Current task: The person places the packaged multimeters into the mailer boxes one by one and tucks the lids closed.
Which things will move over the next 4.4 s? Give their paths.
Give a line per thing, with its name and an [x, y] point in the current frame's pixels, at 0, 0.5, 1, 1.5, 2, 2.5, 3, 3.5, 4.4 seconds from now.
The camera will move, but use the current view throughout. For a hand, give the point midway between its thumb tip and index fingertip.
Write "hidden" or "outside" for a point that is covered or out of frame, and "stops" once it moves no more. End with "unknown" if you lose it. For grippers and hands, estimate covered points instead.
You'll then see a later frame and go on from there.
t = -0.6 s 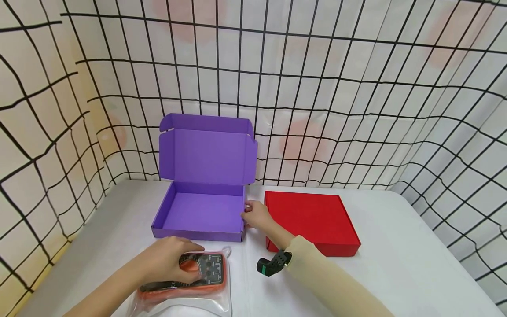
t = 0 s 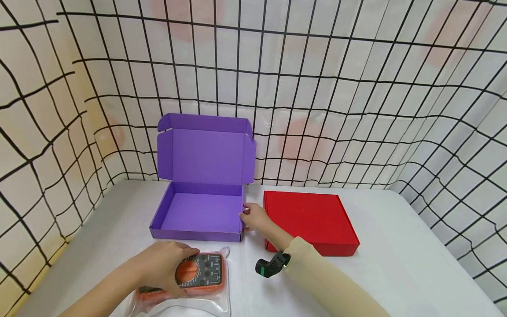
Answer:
purple mailer box: [201, 204] [201, 203] [201, 203] [202, 204] [203, 199] [205, 187] [205, 178] [206, 176] [205, 185]
orange multimeter in plastic bag: [182, 276] [182, 276] [181, 276] [181, 274] [180, 253] [185, 221] [201, 200] [203, 203] [206, 209]
left hand: [199, 273] [196, 275] [195, 277] [195, 270] [195, 248] [198, 219] [213, 200] [215, 204] [218, 207]

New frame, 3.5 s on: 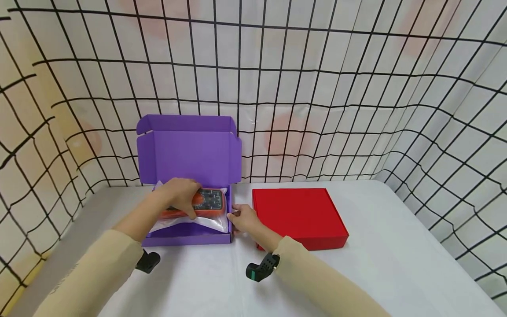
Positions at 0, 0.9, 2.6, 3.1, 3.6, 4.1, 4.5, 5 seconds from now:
purple mailer box: [190, 178] [190, 187] [189, 191] [188, 191] stops
left hand: [202, 207] [206, 209] [143, 174] [157, 158] [147, 160] [136, 172] [134, 176] [135, 177]
right hand: [233, 210] [233, 210] [243, 170] [243, 159] [239, 164] [240, 173] [239, 176] [238, 178]

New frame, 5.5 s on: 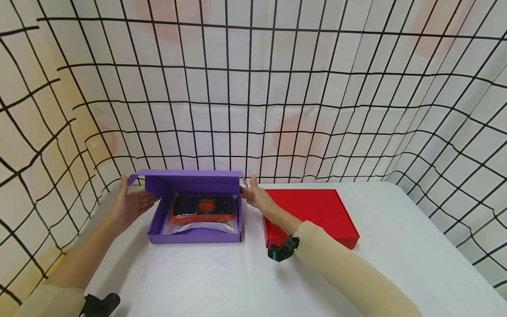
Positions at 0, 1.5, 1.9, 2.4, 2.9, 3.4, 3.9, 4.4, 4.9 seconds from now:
purple mailer box: [196, 194] [196, 217] stops
left hand: [147, 182] [163, 213] [158, 224] [154, 233] [153, 239] [153, 238] [154, 236] [161, 218] [163, 217]
right hand: [248, 181] [241, 211] [241, 223] [240, 235] [242, 239] [242, 241] [243, 235] [233, 227] [236, 228]

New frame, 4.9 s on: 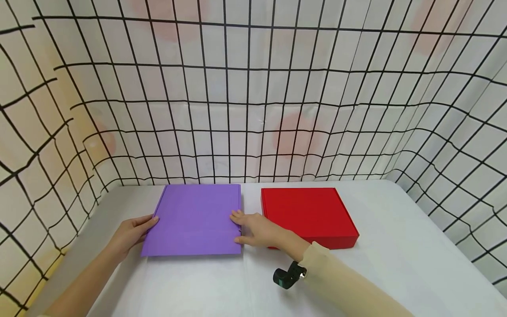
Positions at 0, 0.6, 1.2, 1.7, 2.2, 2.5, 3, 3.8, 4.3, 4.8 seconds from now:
left hand: [162, 217] [162, 218] [162, 218] [162, 218] [163, 217] [162, 217] [162, 218] [161, 230] stops
right hand: [236, 228] [237, 228] [237, 230] [237, 231] [234, 225] [236, 211] stops

